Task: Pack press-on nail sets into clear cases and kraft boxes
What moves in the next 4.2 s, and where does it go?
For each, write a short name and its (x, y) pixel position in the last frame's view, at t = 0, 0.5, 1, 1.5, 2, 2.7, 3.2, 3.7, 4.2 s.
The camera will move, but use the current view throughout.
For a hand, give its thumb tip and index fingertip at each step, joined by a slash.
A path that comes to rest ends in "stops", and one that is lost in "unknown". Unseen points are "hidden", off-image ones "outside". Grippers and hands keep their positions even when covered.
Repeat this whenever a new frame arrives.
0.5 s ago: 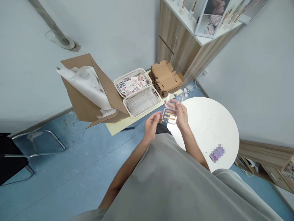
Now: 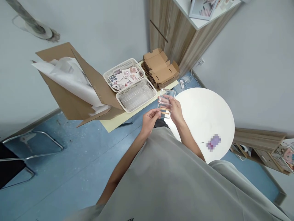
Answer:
clear hinged plastic case: (166, 103) (167, 103) (167, 104) (167, 109) (188, 119) (231, 165) (251, 180) stops
yellow adhesive strips: (164, 111) (165, 112) (166, 111) (164, 116) (174, 123) (203, 154) (214, 155) (213, 157) (211, 158)
left hand: (162, 112)/(160, 110) (163, 113)/(161, 111) (163, 113)/(161, 111) (161, 116)/(160, 116) (173, 124)/(170, 121) (202, 155)/(198, 149) (213, 159)/(209, 151) (214, 166)/(210, 154) (214, 168)/(210, 156)
right hand: (170, 93)/(163, 96) (173, 94)/(164, 95) (172, 96)/(164, 96) (170, 101)/(163, 101) (184, 111)/(176, 108) (218, 148)/(206, 138) (211, 159)/(208, 155) (209, 159)/(204, 154) (209, 160)/(204, 157)

